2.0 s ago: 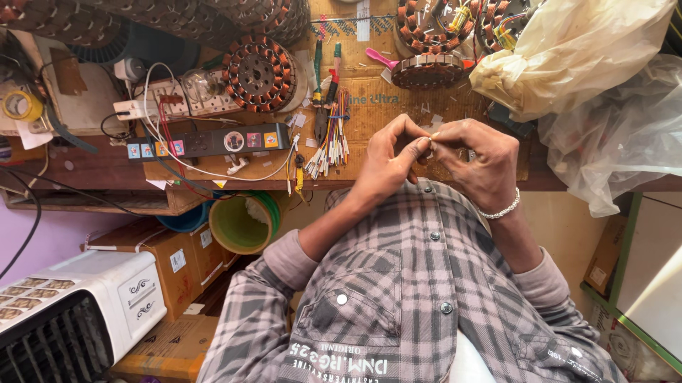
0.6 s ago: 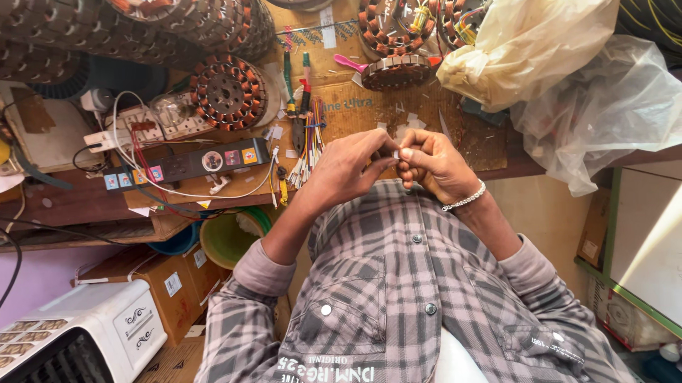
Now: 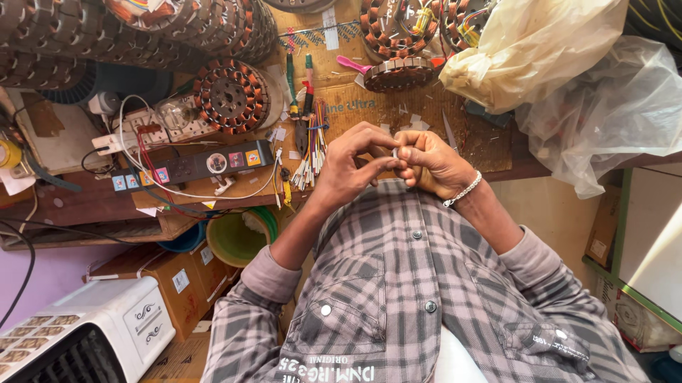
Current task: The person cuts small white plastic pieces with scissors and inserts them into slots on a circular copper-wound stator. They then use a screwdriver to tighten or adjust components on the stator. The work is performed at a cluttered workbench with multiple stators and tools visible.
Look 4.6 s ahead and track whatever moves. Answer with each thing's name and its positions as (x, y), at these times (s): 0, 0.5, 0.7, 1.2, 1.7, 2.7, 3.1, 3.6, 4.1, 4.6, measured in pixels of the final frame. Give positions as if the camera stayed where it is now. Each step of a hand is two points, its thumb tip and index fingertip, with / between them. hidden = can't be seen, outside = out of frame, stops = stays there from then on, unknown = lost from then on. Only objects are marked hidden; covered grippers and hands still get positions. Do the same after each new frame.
small copper-wound stator: (399, 74) (399, 74) (399, 74) (402, 74) (398, 78) (396, 93) (394, 96) (387, 97) (396, 95) (360, 109)
small white plastic piece: (395, 153) (403, 137) (406, 130) (402, 102) (397, 74) (404, 93) (397, 98) (393, 98) (391, 101) (357, 116)
left hand: (393, 161)/(393, 145) (397, 150)/(391, 147) (399, 141)/(394, 118) (397, 89)/(395, 56) (393, 90)/(395, 63) (393, 101)/(393, 79) (393, 103)/(394, 81) (391, 106)/(392, 80) (391, 105)/(391, 87) (355, 120)/(356, 101)
right hand: (404, 150)/(402, 152) (410, 145)/(395, 143) (411, 131)/(412, 128) (413, 102)/(413, 99) (401, 98)/(402, 95) (411, 96)/(410, 93) (410, 99)/(403, 96) (400, 98)/(399, 90) (399, 103)/(399, 99) (373, 119)/(361, 115)

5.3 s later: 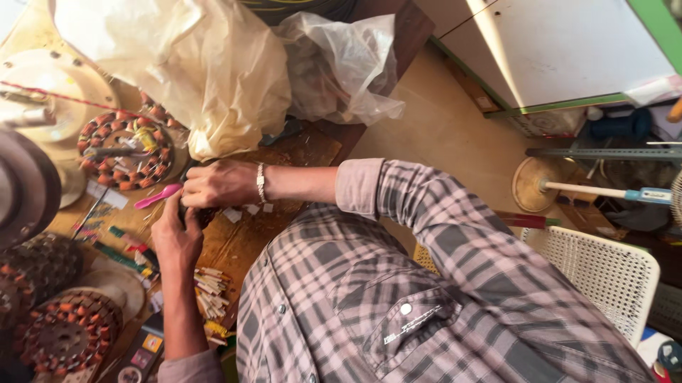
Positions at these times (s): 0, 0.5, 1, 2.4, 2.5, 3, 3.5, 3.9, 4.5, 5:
small copper-wound stator: (195, 202) (386, 85) (387, 81) (346, 99) (337, 96) (345, 102) (366, 77) (364, 70) (358, 78) (360, 76)
small white plastic piece: (365, 100) (381, 89) (382, 85) hidden hidden hidden hidden hidden hidden hidden
left hand: (192, 208)/(182, 187) (381, 95)/(381, 77) (381, 90)/(379, 72) (359, 104)/(330, 74) (355, 104)/(318, 75) (357, 106)/(326, 73) (300, 189)/(299, 186) (317, 238)/(321, 225) (335, 236)/(333, 231) (332, 218)/(332, 218)
right hand: (199, 199)/(197, 197) (390, 95)/(387, 93) (393, 90)/(388, 89) (400, 97)/(402, 92) (413, 96)/(415, 79) (360, 134)/(357, 107) (392, 81)/(392, 62) (387, 71)/(390, 47) (383, 74)/(384, 52) (383, 74)/(385, 53)

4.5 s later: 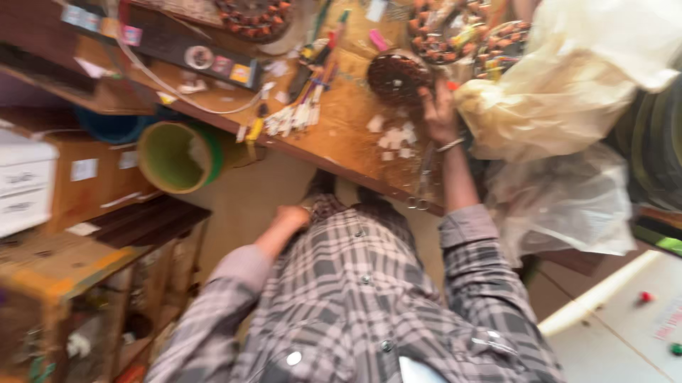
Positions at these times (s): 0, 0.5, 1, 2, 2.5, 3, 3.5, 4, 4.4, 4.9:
small copper-wound stator: (400, 78) (403, 77) (397, 70) (391, 75) (391, 75) (391, 75) (402, 77) (386, 88) (391, 93) (395, 98)
green-handled screwdriver: hidden hidden hidden hidden hidden (354, 163) (448, 173) (410, 125) (400, 116) (409, 118)
left hand: (309, 220)/(310, 215) (314, 201)/(314, 202) (319, 187)/(316, 191) (317, 188)/(316, 193) (291, 228)/(287, 232) (335, 162)/(335, 153) (402, 78)/(410, 31) (381, 91)/(388, 62) (391, 96)/(389, 75) (401, 103)/(402, 73)
right hand: (425, 85)/(435, 65) (425, 85)/(434, 66) (419, 84)/(431, 62) (422, 123)/(421, 112) (379, 173)/(376, 162) (357, 170)/(350, 146) (424, 188)/(460, 165) (413, 126)/(413, 125) (398, 111)/(407, 105) (404, 119)/(412, 106)

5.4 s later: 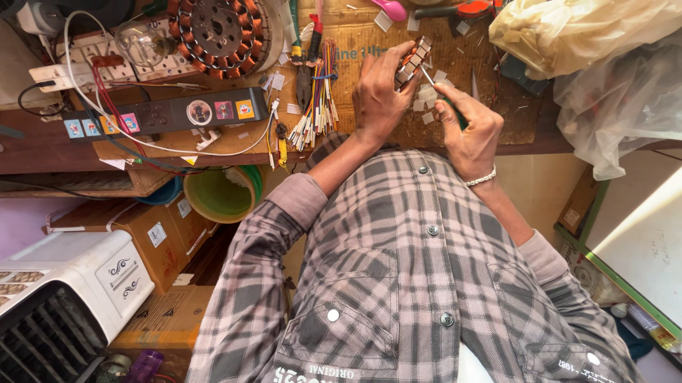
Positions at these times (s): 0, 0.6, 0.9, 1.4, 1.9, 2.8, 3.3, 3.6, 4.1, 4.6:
small copper-wound stator: (411, 62) (412, 65) (411, 64) (413, 65) (410, 64) (412, 62) (396, 59) (383, 65) (374, 58) (368, 50)
green-handled screwdriver: (440, 94) (442, 92) (441, 87) (445, 94) (442, 90) (443, 97) (440, 131) (467, 81) (407, 95) (399, 79)
left hand: (420, 72)/(410, 43) (418, 74)/(411, 52) (418, 75)/(413, 51) (421, 75)/(412, 56) (418, 76)/(413, 52) (418, 74)/(414, 52) (405, 69)/(399, 46) (379, 74)/(384, 44) (381, 72)/(369, 56) (383, 87)/(355, 52)
right hand: (438, 100)/(441, 84) (441, 100)/(441, 80) (443, 98)/(443, 77) (449, 92)/(441, 83) (446, 105)/(443, 82) (452, 91)/(439, 80) (445, 124)/(432, 117) (448, 79)/(454, 78) (389, 112)/(393, 79) (404, 71)/(390, 60)

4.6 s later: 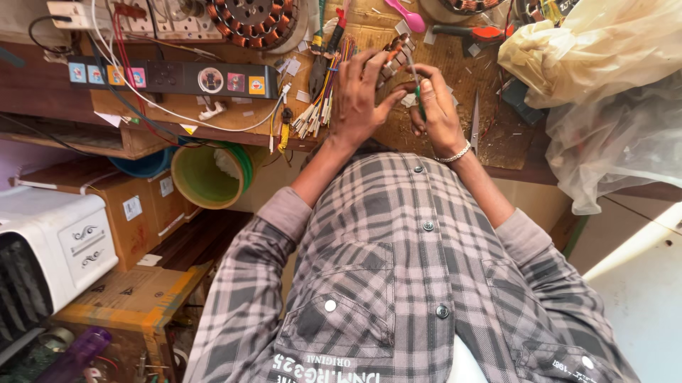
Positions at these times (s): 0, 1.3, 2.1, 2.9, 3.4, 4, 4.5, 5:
small copper-wound stator: (392, 59) (379, 63) (374, 68) (371, 70) (375, 68) (373, 65) (373, 65) (379, 68)
green-handled screwdriver: (418, 89) (420, 84) (427, 78) (424, 73) (421, 72) (418, 72) (417, 68) (427, 70)
left hand: (402, 94)/(384, 55) (365, 72)/(376, 42) (365, 78)/(377, 51) (362, 83)/(376, 55) (363, 82)/(374, 53) (364, 77)/(374, 51) (362, 77)/(373, 50) (383, 80)/(382, 54)
right hand: (425, 83)/(413, 71) (411, 88)/(414, 76) (424, 84)/(421, 68) (426, 84)/(425, 72) (423, 82)/(423, 71) (421, 83)/(419, 71) (423, 78)/(414, 68) (422, 76)/(420, 67)

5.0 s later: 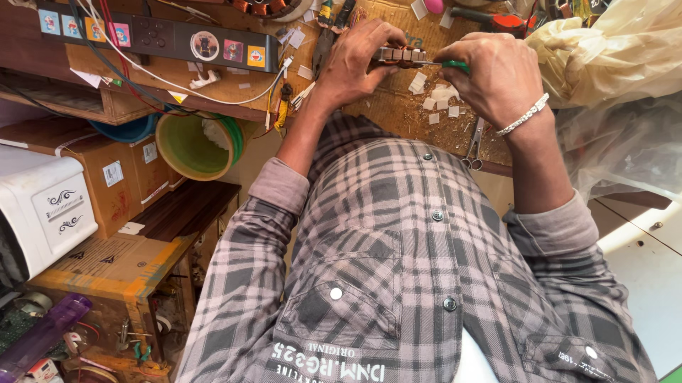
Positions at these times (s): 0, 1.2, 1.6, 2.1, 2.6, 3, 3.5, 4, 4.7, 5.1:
small copper-wound stator: (395, 56) (401, 44) (395, 29) (385, 44) (385, 42) (386, 32) (385, 46) (389, 51) (374, 51) (380, 53)
green-handled screwdriver: (449, 64) hidden (418, 68) (439, 58) (412, 53) (398, 44) (439, 29) (382, 21) stops
left hand: (399, 69)/(401, 41) (400, 55)/(410, 27) (399, 29)/outside (385, 54)/(391, 26) (382, 49)/(389, 23) (379, 38)/(391, 12) (387, 57)/(391, 31) (385, 61)/(387, 41) (378, 63)/(383, 30) (379, 62)/(380, 36)
right hand: (443, 70)/(441, 60) (430, 57)/(435, 50) (414, 75)/(414, 56) (431, 64)/(433, 47) (412, 66)/(424, 52) (412, 65)/(409, 60) (436, 36)/(443, 15) (393, 62)/(397, 25) (387, 64)/(393, 33) (386, 61)/(395, 33)

